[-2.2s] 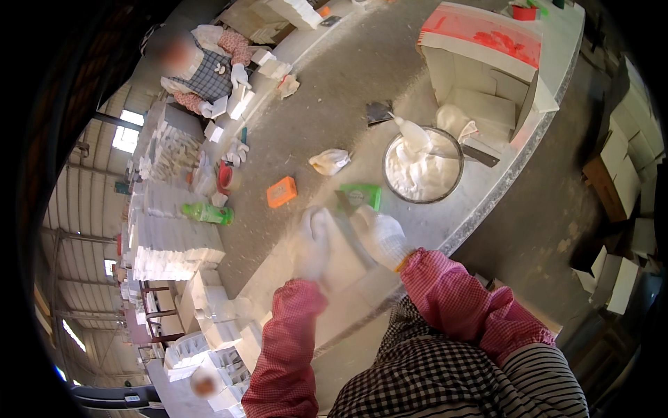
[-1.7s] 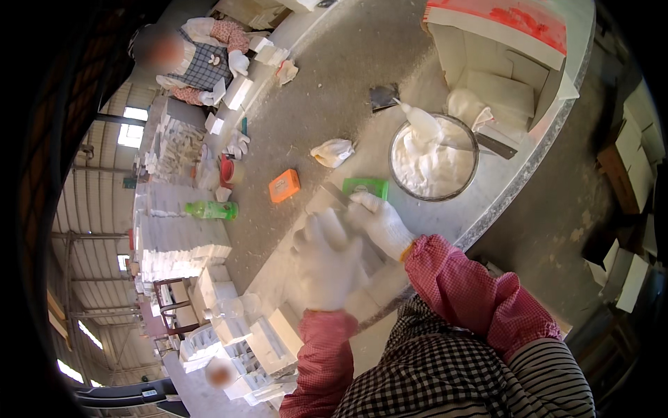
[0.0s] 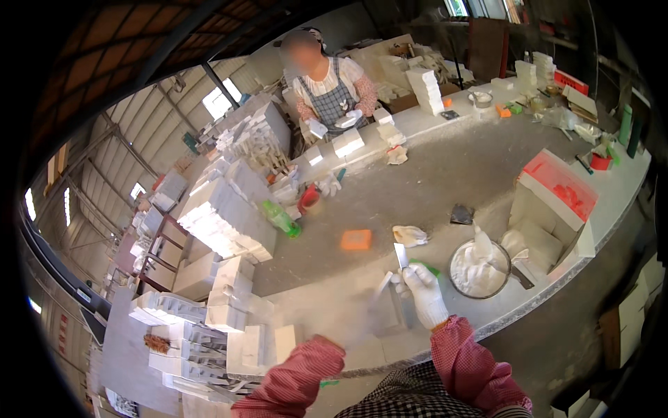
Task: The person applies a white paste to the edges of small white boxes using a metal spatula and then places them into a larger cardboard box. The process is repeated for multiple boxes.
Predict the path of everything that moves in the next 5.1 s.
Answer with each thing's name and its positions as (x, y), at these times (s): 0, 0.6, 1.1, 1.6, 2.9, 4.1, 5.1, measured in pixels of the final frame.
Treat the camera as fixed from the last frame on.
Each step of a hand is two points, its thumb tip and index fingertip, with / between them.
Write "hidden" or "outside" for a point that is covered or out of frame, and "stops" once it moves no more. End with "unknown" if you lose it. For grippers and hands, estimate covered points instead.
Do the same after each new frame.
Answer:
flat metal scraper blade: (402, 256) (396, 285) (384, 287) (377, 287) (376, 297) (385, 297) (408, 321)
left hand: (378, 308)/(378, 298) (368, 284)/(372, 281) (377, 289)/(382, 280) (374, 293)/(381, 283) stops
right hand: (408, 269)/(401, 273) (414, 284)/(415, 286) (402, 279)/(411, 285) (398, 290)/(405, 291) (398, 290)/(410, 291) (406, 295)/(417, 296) (422, 314)/(433, 311)

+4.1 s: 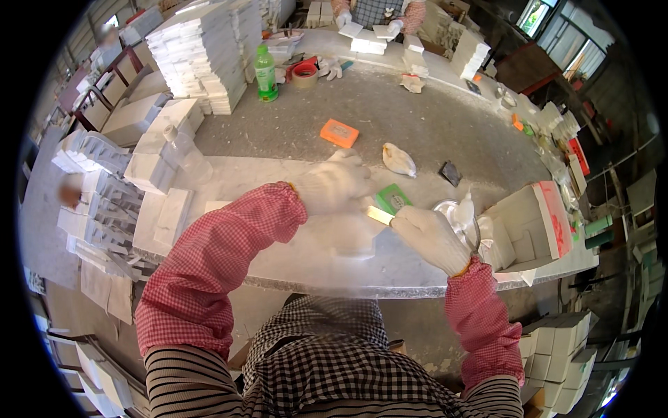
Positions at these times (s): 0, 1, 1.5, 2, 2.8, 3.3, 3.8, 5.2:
green sanding block: (394, 200) (394, 200) (394, 200) (388, 198) (367, 192) (370, 196) (376, 199) (399, 219)
flat metal scraper blade: (381, 215) (383, 251) (393, 254) (388, 257) stops
white rectangular tile: (347, 227) (349, 224) (354, 221) (349, 221) (347, 208) (348, 209) (347, 208) (348, 213)
left hand: (356, 203)/(362, 195) (352, 205)/(361, 196) (352, 207)/(354, 193) (353, 204)/(359, 192) (354, 185)/(356, 174) (346, 190)/(351, 177) (344, 191)/(346, 178) (341, 196)/(346, 176)
right hand: (399, 223)/(406, 229) (397, 250)/(407, 251) (398, 254)/(402, 241) (390, 210)/(393, 186) (375, 221)/(373, 182) (382, 220)/(374, 186) (385, 227)/(381, 189) (405, 226)/(400, 199)

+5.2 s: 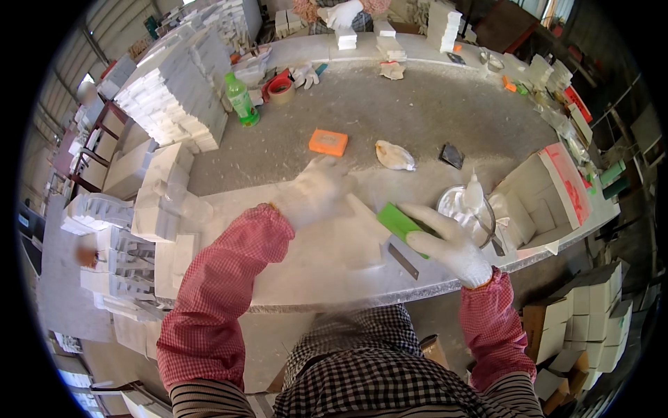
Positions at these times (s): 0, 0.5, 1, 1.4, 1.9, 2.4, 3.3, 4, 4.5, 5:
green sanding block: (401, 226) (402, 224) (387, 218) (409, 205) (403, 225) (389, 181) (398, 216) stops
white rectangular tile: (353, 225) (352, 221) (343, 222) (355, 222) (374, 230) (371, 227) (363, 227) (359, 253) (261, 285) (229, 270)
left hand: (342, 209)/(343, 188) (344, 209)/(348, 187) (335, 207)/(342, 182) (328, 219)/(328, 199) (352, 248)/(352, 211) (356, 247)/(355, 205) (353, 249)/(352, 208) (347, 264)/(353, 263) (259, 293)/(270, 292) (226, 278)/(218, 280)
right hand: (408, 232)/(399, 203) (401, 239)/(399, 205) (387, 235)/(385, 200) (419, 209)/(412, 197) (414, 232)/(406, 214) (389, 197)/(399, 177) (410, 227)/(429, 206) (389, 262)/(399, 234) (392, 271)/(396, 245) (379, 283)/(384, 256)

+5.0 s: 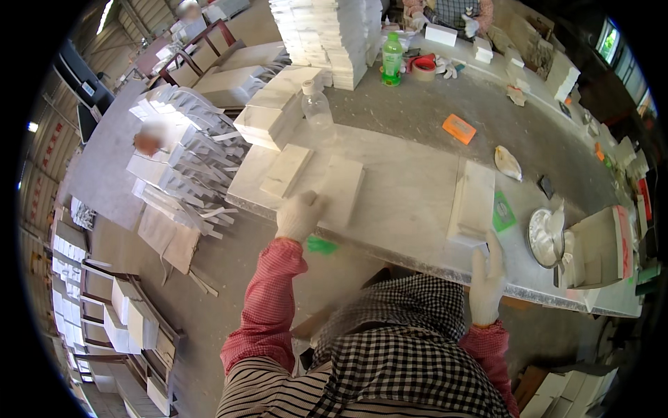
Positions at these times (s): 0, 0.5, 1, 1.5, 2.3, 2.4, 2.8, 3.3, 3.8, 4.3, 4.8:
white rectangular tile: (339, 192) (340, 187) (339, 184) (341, 172) stops
white rectangular tile: (477, 196) (477, 196) (477, 196) (477, 196) (467, 196) (466, 192) (444, 194) (446, 214) (450, 221) (442, 242) (450, 208)
left hand: (326, 200)/(313, 201) (349, 218)/(326, 183) (344, 218)/(331, 187) (413, 209)/(412, 204) (448, 202)/(452, 214) (442, 200)/(447, 213) (410, 214)/(414, 223) (413, 230)/(418, 230) (419, 232)/(422, 234) (418, 235)/(420, 237) (419, 203)/(435, 194)
right hand: (479, 254)/(491, 233) (474, 261)/(486, 241) (486, 253)/(498, 238) (487, 242)/(493, 225) (480, 246)/(494, 224) (483, 241)/(501, 220) (463, 209)/(502, 183) (489, 202)/(486, 200) (492, 205)/(491, 214) (481, 218)/(478, 212) (482, 233)/(475, 224)

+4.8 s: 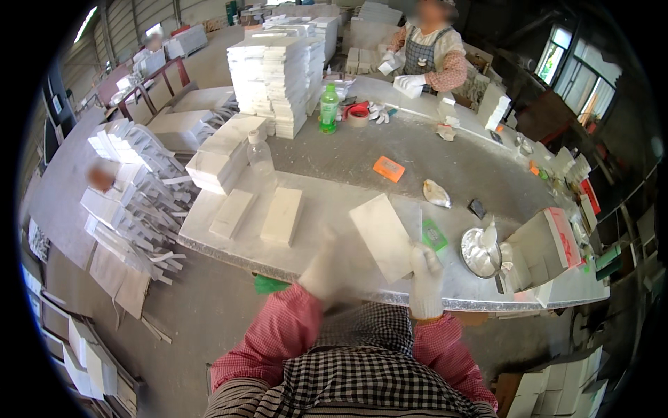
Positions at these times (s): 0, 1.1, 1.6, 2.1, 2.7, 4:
white rectangular tile: (383, 237) (393, 270) (407, 256) (409, 255) (405, 251) (386, 265)
left hand: (353, 234)/(368, 227) (385, 271)/(394, 261) (398, 256)/(406, 254) (394, 258)/(401, 251) (384, 252)/(392, 249) (369, 276)/(374, 266)
right hand: (414, 255)/(407, 249) (418, 235)/(417, 240) (428, 229)/(430, 225) (435, 237)/(436, 224) (445, 236)/(434, 229) (445, 241)/(431, 240)

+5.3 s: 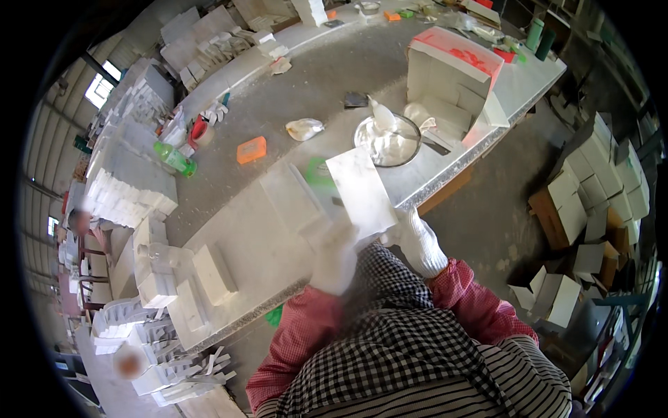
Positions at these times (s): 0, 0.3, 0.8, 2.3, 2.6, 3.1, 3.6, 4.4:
white rectangular tile: (361, 193) (363, 192) (452, 190) hidden hidden hidden hidden hidden
white rectangular tile: (291, 196) (291, 196) (291, 196) (291, 196) (291, 196) (286, 201) (269, 215) (282, 238)
left hand: (355, 228)/(366, 216) (358, 230)/(369, 216) (357, 251)/(363, 241) (352, 271)/(356, 257) (300, 249)/(297, 234) (291, 219)/(299, 227) (277, 244)/(287, 245) (285, 269)/(296, 267)
right hand: (409, 208)/(383, 213) (405, 215)/(380, 213) (475, 215)/(463, 210) (397, 191)/(395, 180) (332, 209)/(328, 192) (313, 217)/(310, 196) (305, 224)/(304, 193) (292, 210)/(291, 184)

